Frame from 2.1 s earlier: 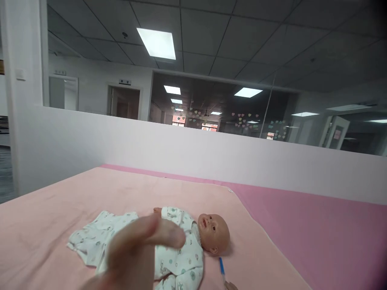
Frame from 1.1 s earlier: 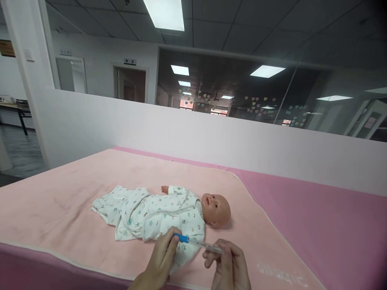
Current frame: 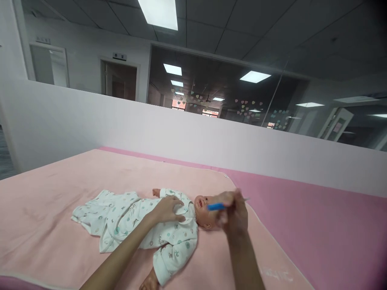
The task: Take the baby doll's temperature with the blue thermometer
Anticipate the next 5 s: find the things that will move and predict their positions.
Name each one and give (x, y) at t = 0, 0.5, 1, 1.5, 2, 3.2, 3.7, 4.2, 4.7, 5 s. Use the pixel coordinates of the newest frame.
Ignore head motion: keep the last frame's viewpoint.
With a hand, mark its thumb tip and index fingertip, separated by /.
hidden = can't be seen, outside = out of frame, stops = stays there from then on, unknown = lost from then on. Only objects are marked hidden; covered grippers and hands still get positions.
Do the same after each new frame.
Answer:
blue-capped thermometer: (227, 204) (206, 228) (207, 230) (215, 252) hidden hidden hidden hidden hidden hidden
white patterned baby onesie: (145, 222) (153, 222) (153, 219) (151, 221) (150, 221) (148, 225) stops
left hand: (184, 219)/(185, 206) (181, 197)/(176, 205) (178, 194)/(177, 199) (178, 194)/(177, 200) (176, 193)/(176, 198) (172, 201)/(172, 192) (166, 211)/(173, 190) (172, 200)/(172, 190) (171, 196)/(168, 192) (170, 197)/(168, 194)
right hand: (204, 191)/(199, 210) (201, 223)/(205, 232) (209, 229)/(205, 231) (218, 253)/(217, 255) (183, 201)/(180, 203) (183, 203)/(179, 202) (212, 187)/(208, 188) (212, 195)/(205, 197) (216, 199)/(213, 205) (215, 201)/(212, 193)

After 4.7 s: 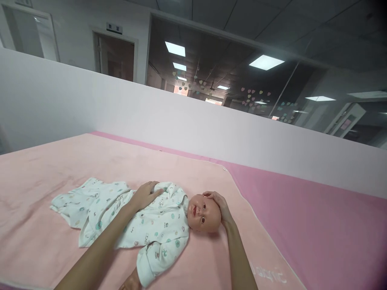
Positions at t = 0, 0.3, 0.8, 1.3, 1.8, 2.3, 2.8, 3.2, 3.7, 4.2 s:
blue-capped thermometer: hidden hidden hidden hidden hidden hidden (192, 206) (182, 225) (167, 250) (173, 286)
left hand: (163, 189)/(161, 184) (162, 189)/(161, 185) (162, 189)/(161, 184) (159, 186)/(158, 176) (177, 203)/(178, 204) (168, 184)/(171, 187) (176, 201)/(174, 211) (160, 215)/(158, 234) (139, 250)/(151, 241) outside/(152, 259)
right hand: (212, 194)/(209, 200) (212, 196)/(208, 187) (211, 196)/(204, 193) (215, 191)/(209, 192) (200, 198)/(197, 194) (173, 196)/(168, 191) (206, 214)/(205, 208) (205, 231)/(204, 222) (200, 268)/(199, 244) outside/(204, 288)

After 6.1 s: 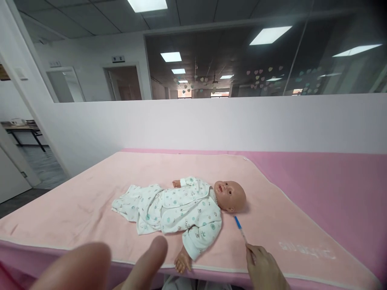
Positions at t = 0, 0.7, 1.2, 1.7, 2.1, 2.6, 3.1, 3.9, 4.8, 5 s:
right hand: (250, 252)/(246, 249) (251, 251)/(247, 247) (206, 198)/(202, 194) (212, 199)/(206, 192) (209, 199)/(203, 197) (210, 197)/(206, 194) (210, 196)/(206, 192) (211, 201)/(206, 198) (197, 200)/(192, 200) (197, 200)/(192, 199)

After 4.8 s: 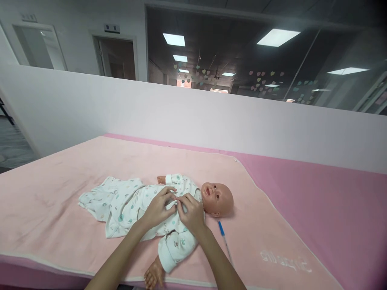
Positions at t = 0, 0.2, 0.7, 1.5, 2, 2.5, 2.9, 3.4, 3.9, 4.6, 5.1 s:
left hand: (175, 205)/(177, 204) (176, 204)/(177, 204) (176, 204)/(176, 204) (174, 200)/(176, 203) (170, 199)/(176, 200) (161, 212)/(165, 203) (156, 211)/(162, 204) (157, 211)/(160, 207) stops
right hand: (181, 202)/(176, 202) (181, 202)/(176, 201) (181, 201)/(176, 200) (180, 203)/(175, 200) (179, 204)/(176, 198) (180, 202)/(178, 197) (162, 207)/(161, 205) (164, 207)/(164, 208) stops

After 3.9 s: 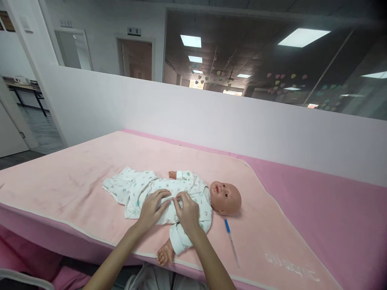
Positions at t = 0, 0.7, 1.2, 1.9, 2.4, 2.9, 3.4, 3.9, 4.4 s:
blue-capped thermometer: (231, 240) (231, 240) (231, 240) (231, 240) (230, 244) (197, 236) (254, 210) (207, 192) (239, 205)
left hand: (169, 200)/(172, 196) (169, 199)/(173, 196) (168, 199)/(172, 197) (167, 202)/(173, 196) (184, 218)/(192, 207) (181, 218)/(186, 219) (172, 220)/(177, 208) (162, 220)/(166, 206) (161, 220)/(165, 206)
right hand: (176, 198)/(176, 199) (177, 199)/(176, 200) (176, 197)/(176, 198) (185, 205)/(183, 197) (237, 256)/(235, 258) (218, 243)/(213, 244) (220, 205)/(215, 206) (216, 168)/(206, 189) (197, 192)/(199, 194)

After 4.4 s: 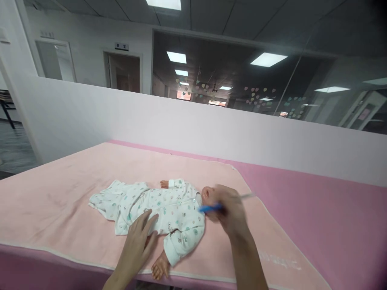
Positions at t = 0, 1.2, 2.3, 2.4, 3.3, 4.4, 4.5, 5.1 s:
blue-capped thermometer: (226, 204) (224, 242) stops
left hand: (155, 231)/(159, 215) (195, 200)/(196, 200) (184, 190)/(189, 190) (183, 191)/(187, 190) (178, 203)/(180, 204) (179, 203)/(178, 203) (175, 205)/(175, 205) (163, 208)/(163, 210)
right hand: (190, 197)/(191, 198) (240, 248)/(220, 227) (197, 202)/(193, 195) (197, 204)/(192, 197) (194, 205)/(187, 202) (190, 206)/(188, 207) stops

